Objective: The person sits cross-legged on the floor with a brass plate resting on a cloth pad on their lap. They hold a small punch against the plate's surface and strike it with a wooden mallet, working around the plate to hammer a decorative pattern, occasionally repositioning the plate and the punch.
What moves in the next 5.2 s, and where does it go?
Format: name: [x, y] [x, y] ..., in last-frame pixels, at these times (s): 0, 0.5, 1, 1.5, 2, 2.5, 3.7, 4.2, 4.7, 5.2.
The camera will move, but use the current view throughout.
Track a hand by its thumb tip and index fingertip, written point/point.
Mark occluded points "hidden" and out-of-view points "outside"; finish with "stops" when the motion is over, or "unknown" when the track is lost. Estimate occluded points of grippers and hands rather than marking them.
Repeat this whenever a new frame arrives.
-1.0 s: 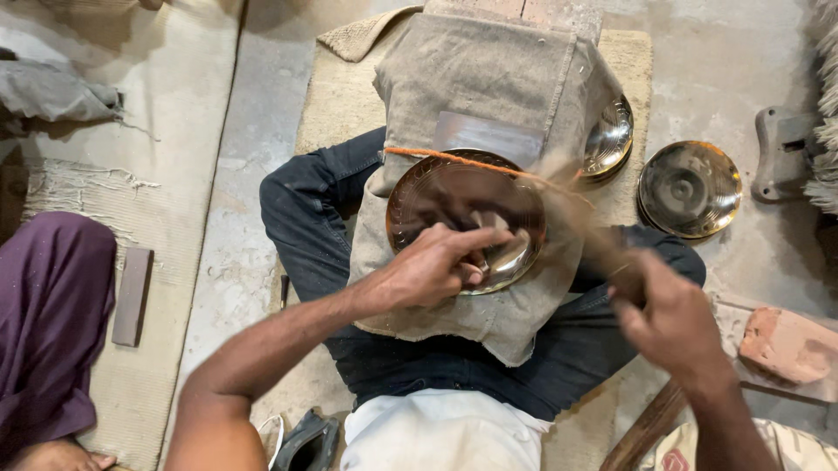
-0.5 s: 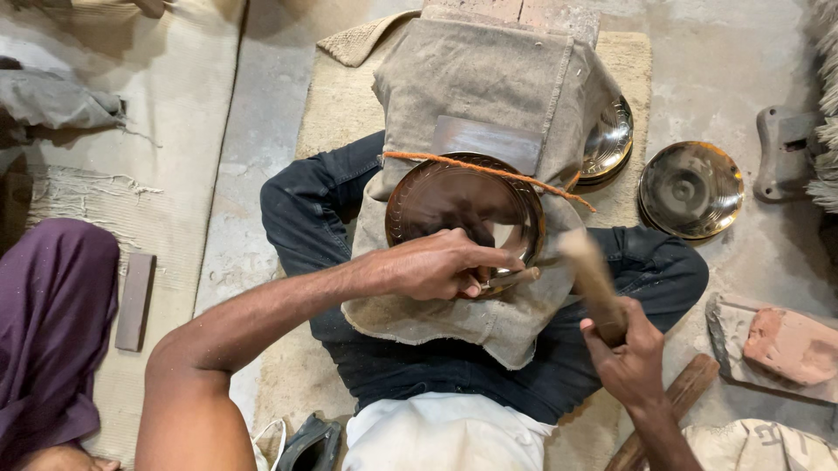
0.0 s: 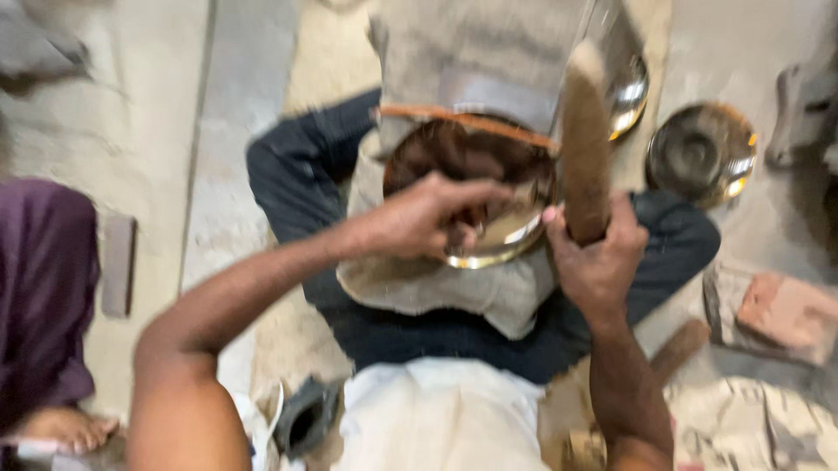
wooden mallet: [585, 147] [630, 232] [688, 298] [633, 182] [496, 174] [626, 205] [708, 314] [562, 198] [573, 203] [586, 209]
small metal punch: [519, 250] [522, 258] [519, 261] [468, 204] [435, 212] [476, 217] [530, 266] [474, 214] [431, 209] [484, 217]
left hand: [459, 237]/[517, 195] [481, 253]/[534, 243] [477, 258]/[526, 249] [456, 232]/[469, 190] [454, 230]/[432, 190] [458, 234]/[492, 200] [490, 260]/[527, 256] [455, 230]/[484, 196] [456, 235]/[433, 200] [471, 238]/[488, 197]
right hand: [548, 210]/[578, 204] [573, 283]/[603, 280] [581, 305]/[602, 298] [613, 225]/[646, 199] [590, 201]/[582, 156] [633, 280]/[637, 240] [606, 296]/[632, 282] [638, 252]/[635, 206] [625, 199]/[601, 161] [667, 271]/[658, 223]

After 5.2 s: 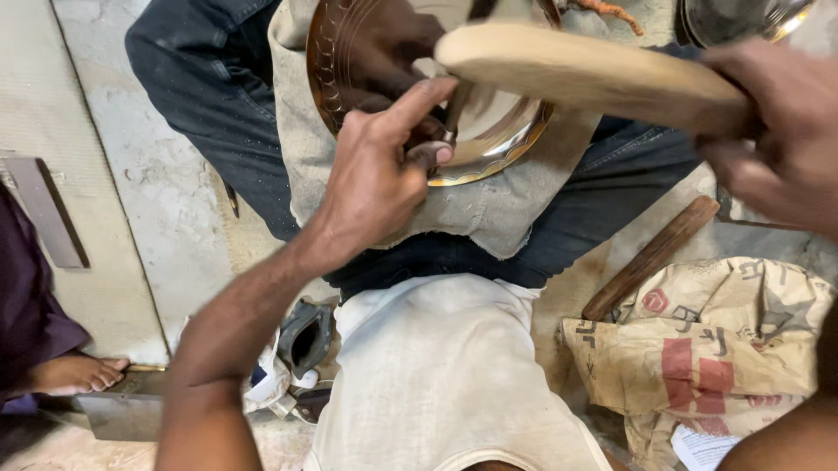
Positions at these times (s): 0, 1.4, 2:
wooden mallet: [596, 76] [609, 107] [536, 26]
small metal punch: [457, 107] [479, 128] [417, 107]
left hand: [442, 139]/[459, 77] [443, 140]/[496, 104] [438, 135]/[414, 81]
right hand: [697, 156]/[696, 87] [658, 145]/[678, 112] [661, 59]/[674, 19]

